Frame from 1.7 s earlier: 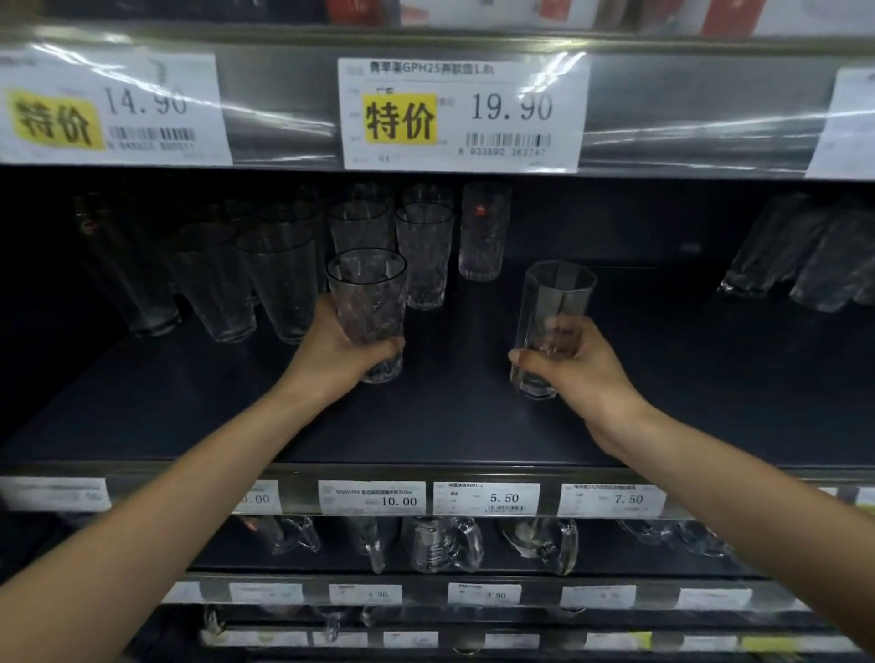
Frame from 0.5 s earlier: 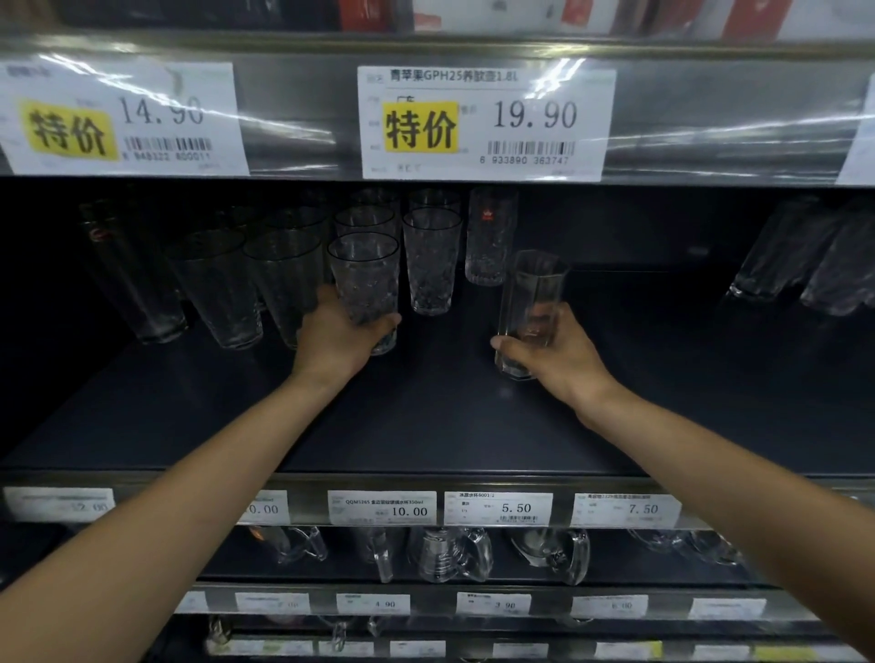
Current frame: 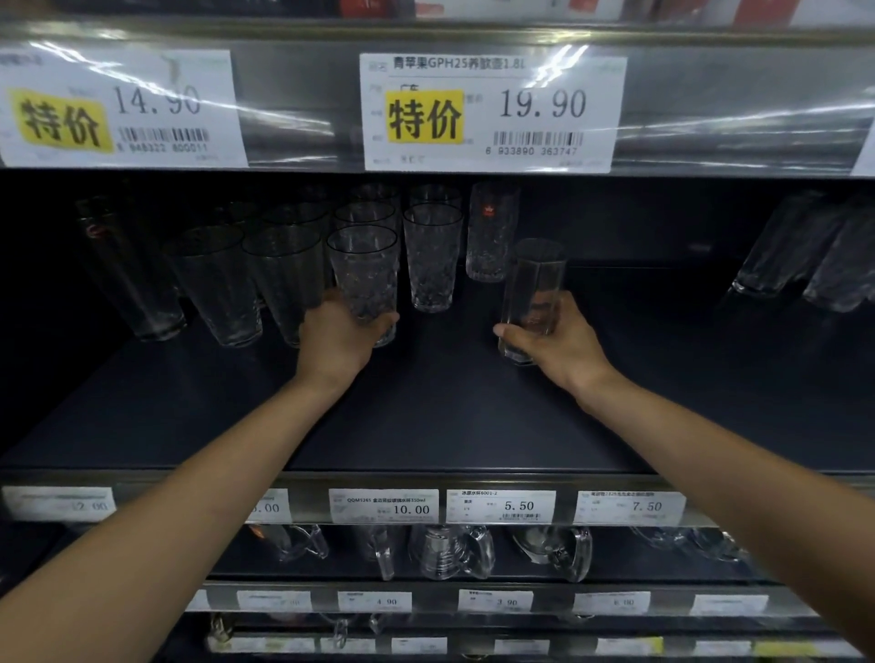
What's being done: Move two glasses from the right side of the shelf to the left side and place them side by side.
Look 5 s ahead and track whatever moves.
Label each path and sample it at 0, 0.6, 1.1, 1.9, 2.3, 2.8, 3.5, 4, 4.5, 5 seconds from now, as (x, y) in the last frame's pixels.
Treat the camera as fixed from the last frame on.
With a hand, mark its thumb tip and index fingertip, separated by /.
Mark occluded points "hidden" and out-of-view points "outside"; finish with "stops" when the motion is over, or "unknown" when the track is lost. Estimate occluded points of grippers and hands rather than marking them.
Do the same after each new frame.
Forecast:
slim faceted glass: (530, 301) (591, 262) (596, 242) (548, 231) stops
left hand: (396, 312)/(360, 302) (392, 312)/(361, 306) (393, 312)/(365, 312) (388, 307)/(356, 307) (390, 310)/(359, 306) (390, 308)/(360, 303) (440, 327)/(442, 326) (802, 319)/(806, 323) (869, 284)/(778, 267) (816, 268)/(749, 248)
right hand: (494, 327)/(528, 299) (560, 277)/(591, 270) (573, 258)/(607, 250) (535, 247)/(560, 241) (535, 249)/(552, 248) (534, 250)/(553, 246) (600, 301)/(602, 288) outside outside (835, 274)/(858, 267)

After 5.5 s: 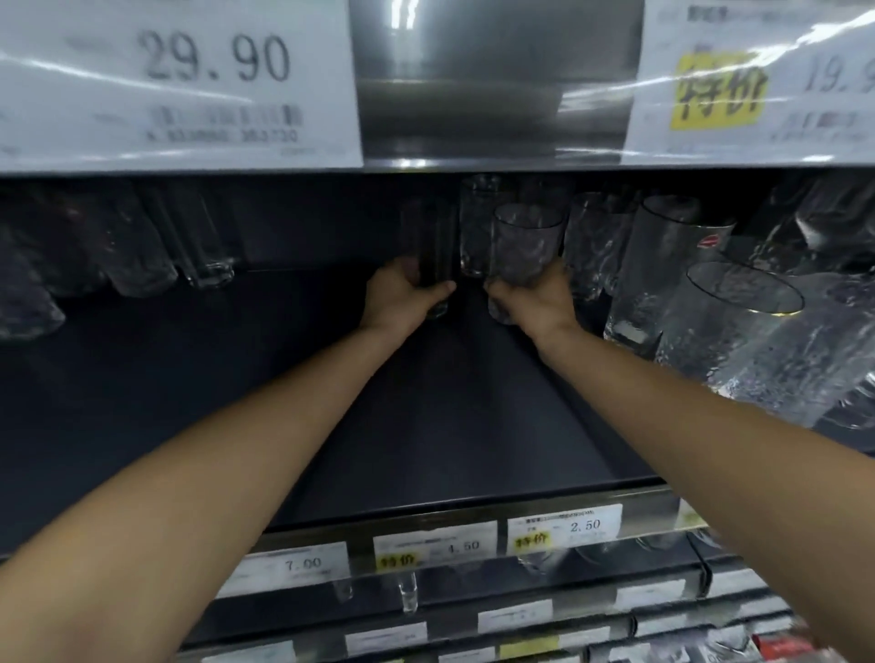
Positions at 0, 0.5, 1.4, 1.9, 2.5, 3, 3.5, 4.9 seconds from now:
slim faceted glass: (428, 257) (246, 333) outside outside outside outside outside (157, 288)
dark-rimmed patterned glass: (522, 261) (400, 319) outside outside outside outside outside outside
left hand: (453, 283)/(422, 262) (282, 368)/(247, 336) outside outside outside outside outside (180, 322)/(164, 296)
right hand: (481, 286)/(508, 285) (375, 360)/(378, 342) outside outside outside outside outside (235, 364)/(266, 326)

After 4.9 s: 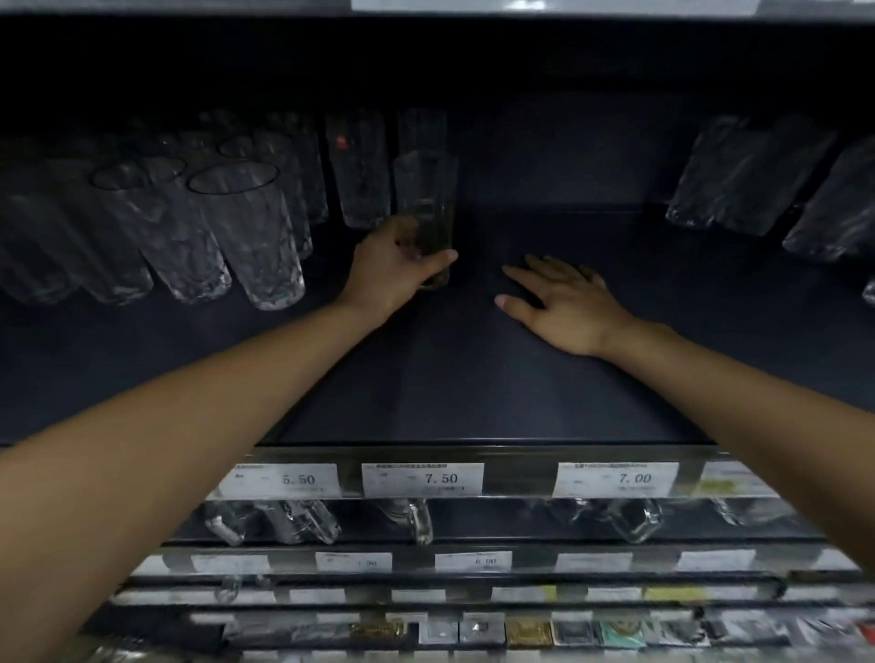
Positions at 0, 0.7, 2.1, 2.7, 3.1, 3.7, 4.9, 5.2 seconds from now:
slim faceted glass: (427, 219) (422, 195) (425, 184) stops
dark-rimmed patterned glass: (706, 172) (706, 172) (706, 172) (706, 172) (706, 172) (706, 172) (692, 198) (662, 226)
dark-rimmed patterned glass: (834, 205) (834, 205) (834, 205) (834, 205) (834, 205) (834, 205) (826, 210) (784, 243)
left hand: (453, 253)/(423, 228) (448, 229)/(418, 212) (450, 215)/(417, 201) (439, 254)/(440, 255) (621, 289)/(623, 284) (758, 229)/(698, 213) (728, 230)/(689, 211) (686, 271)/(677, 243)
right hand: (499, 297)/(504, 264) (499, 297)/(504, 265) (499, 297)/(506, 264) (530, 279)/(527, 270) (711, 282)/(708, 275) (780, 232)/(865, 230) (772, 236)/(845, 240) (738, 274)/(797, 247)

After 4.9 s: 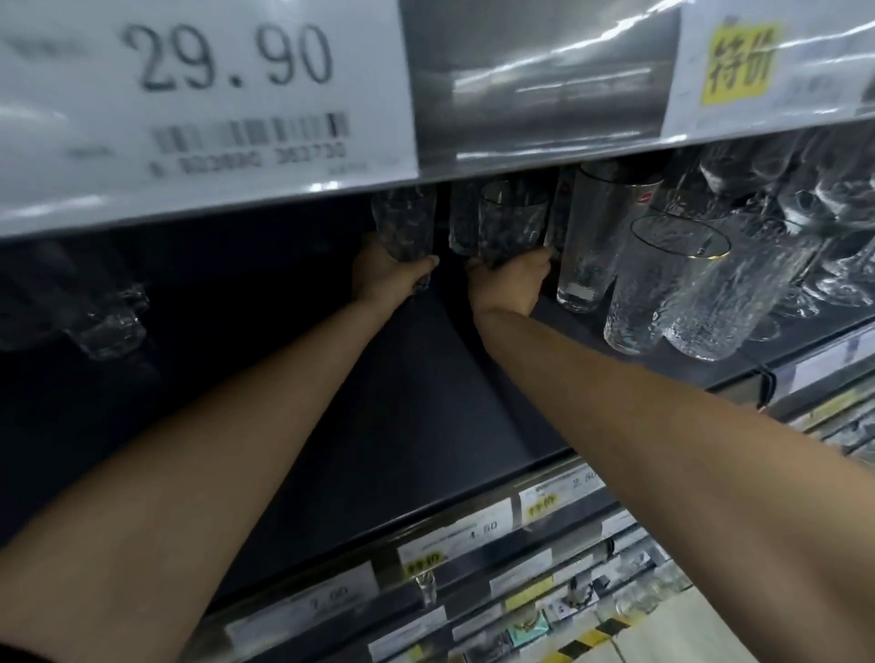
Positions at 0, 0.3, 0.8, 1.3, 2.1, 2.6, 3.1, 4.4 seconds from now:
dark-rimmed patterned glass: (406, 235) (355, 281) (196, 396) outside outside outside outside outside
dark-rimmed patterned glass: (510, 230) (471, 273) (349, 357) (133, 446) outside outside outside outside
left hand: (438, 262)/(410, 247) (390, 320)/(371, 295) (248, 460)/(218, 392) (16, 553)/outside outside outside outside outside
right hand: (474, 261)/(531, 252) (441, 310)/(483, 273) (310, 411)/(363, 341) (95, 526)/(158, 416) outside/(3, 470) outside outside outside

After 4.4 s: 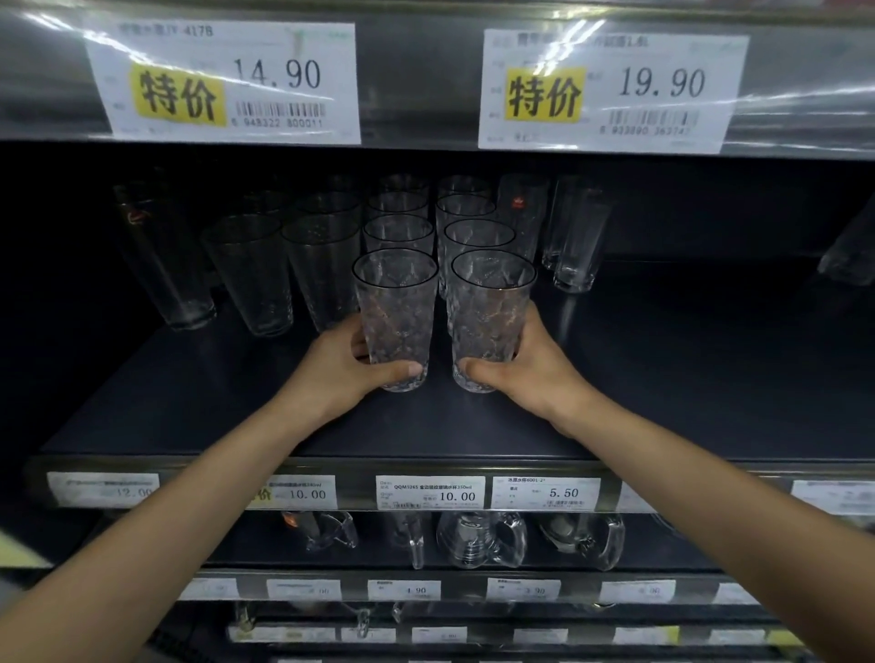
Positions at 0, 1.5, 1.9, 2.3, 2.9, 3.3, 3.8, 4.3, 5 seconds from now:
dark-rimmed patterned glass: (398, 319) (398, 317) (369, 318) stops
tall textured glass: (853, 246) (853, 246) (853, 246) (853, 246) (853, 246) (853, 246) (860, 233) (860, 246) (829, 324)
left hand: (417, 371)/(402, 322) (419, 368)/(403, 327) (411, 356)/(395, 346) (785, 333)/(757, 338) outside outside outside/(852, 239) outside/(865, 244) outside
right hand: (459, 368)/(488, 309) (454, 363)/(483, 307) (530, 343)/(547, 301) (858, 355)/(842, 346) outside outside outside outside outside

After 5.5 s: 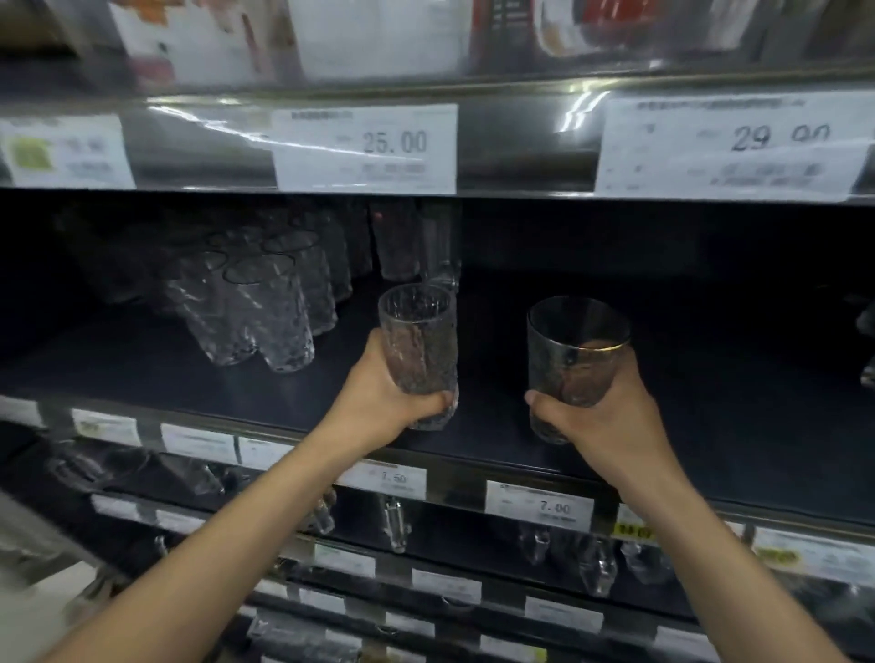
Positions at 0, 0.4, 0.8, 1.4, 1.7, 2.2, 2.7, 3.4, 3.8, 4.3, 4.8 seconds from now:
tall textured glass: (421, 355) (341, 347) (338, 338) (382, 271) (380, 257) (381, 249) (383, 247) (382, 248) (376, 253) stops
gold-rimmed textured glass: (571, 369) (454, 359) (431, 358) (415, 349) (414, 349) (414, 348) (419, 349) (419, 350) (420, 351) (363, 347) (96, 327)
left hand: (453, 400)/(417, 334) (366, 386)/(335, 333) (360, 379)/(334, 330) (405, 308)/(370, 279) (403, 288)/(376, 270) (408, 278)/(375, 264) (408, 276)/(369, 261) (411, 276)/(367, 270) (411, 329)/(375, 303) (231, 392)/(242, 395) (56, 360)/(85, 366)
right hand: (528, 396)/(578, 354) (419, 386)/(468, 349) (396, 385)/(452, 343) (385, 380)/(434, 334) (392, 383)/(427, 342) (389, 382)/(427, 342) (393, 383)/(437, 340) (393, 380)/(439, 337) (389, 380)/(434, 340) (340, 387)/(380, 330) (84, 377)/(129, 311)

